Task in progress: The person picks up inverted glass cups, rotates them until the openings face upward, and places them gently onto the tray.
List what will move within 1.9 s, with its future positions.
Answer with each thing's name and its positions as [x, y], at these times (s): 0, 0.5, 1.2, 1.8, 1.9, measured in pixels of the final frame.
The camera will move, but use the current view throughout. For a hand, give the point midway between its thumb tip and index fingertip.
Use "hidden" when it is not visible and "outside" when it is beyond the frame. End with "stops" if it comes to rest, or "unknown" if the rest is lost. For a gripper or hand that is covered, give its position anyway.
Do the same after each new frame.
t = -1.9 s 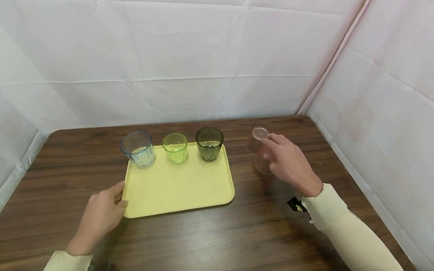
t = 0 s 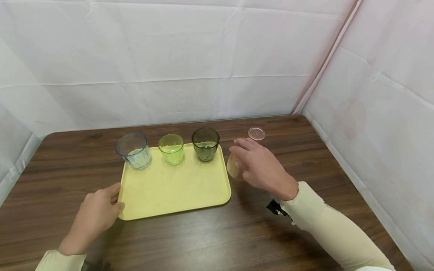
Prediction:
large pink transparent cup: [239, 163] [231, 164] [223, 165] [215, 167] [214, 167]
right hand: [230, 155] [224, 156] [217, 160] [207, 162] [207, 162]

